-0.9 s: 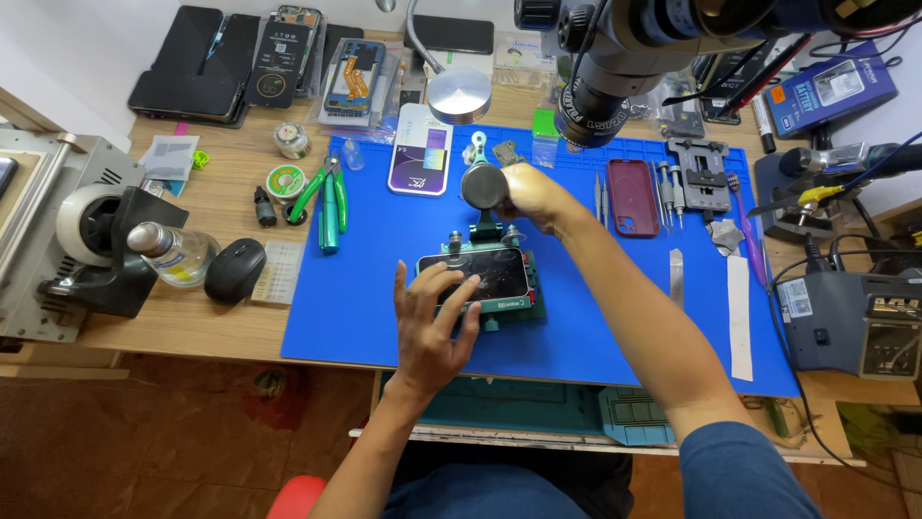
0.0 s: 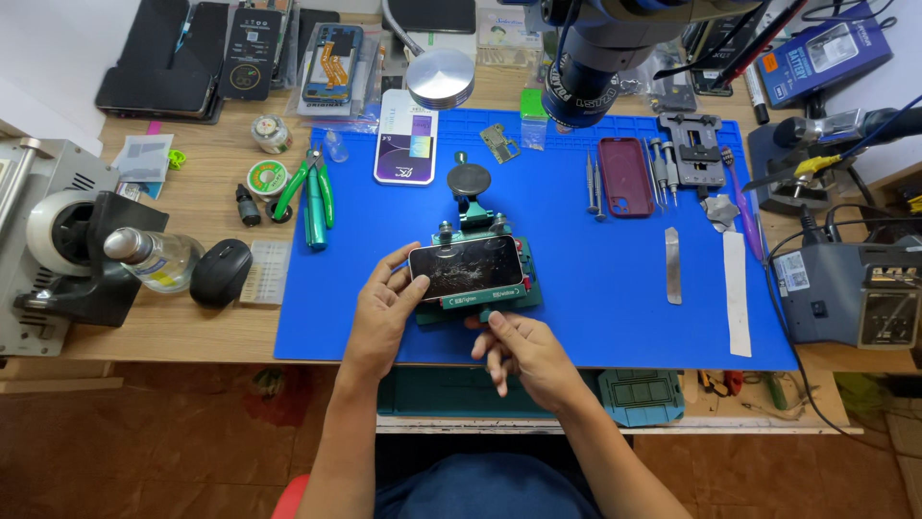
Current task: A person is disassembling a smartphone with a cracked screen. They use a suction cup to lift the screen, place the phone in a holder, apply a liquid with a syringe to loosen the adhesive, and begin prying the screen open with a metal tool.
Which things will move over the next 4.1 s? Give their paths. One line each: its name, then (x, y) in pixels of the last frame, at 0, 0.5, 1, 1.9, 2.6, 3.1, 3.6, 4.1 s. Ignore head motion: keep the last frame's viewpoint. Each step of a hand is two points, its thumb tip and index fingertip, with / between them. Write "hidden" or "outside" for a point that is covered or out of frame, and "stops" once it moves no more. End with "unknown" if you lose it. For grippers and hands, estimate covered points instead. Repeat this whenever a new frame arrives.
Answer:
smartphone with cracked screen: (465, 268) (465, 266) (467, 267) (461, 268) (351, 270) (355, 284) (352, 259) (343, 260)
left hand: (424, 279)/(416, 242) (441, 307)/(422, 239) (439, 306)/(428, 244) (436, 303)/(422, 245) (334, 320)/(301, 267) (350, 307)/(343, 280) (335, 268)/(339, 244) (302, 261)/(333, 238)
right hand: (493, 310)/(474, 337) (493, 309)/(470, 325) (486, 312)/(488, 323) (502, 308)/(464, 323) (513, 309)/(550, 257) (483, 153)/(477, 153) (457, 171)/(467, 131) (499, 303)/(497, 295)

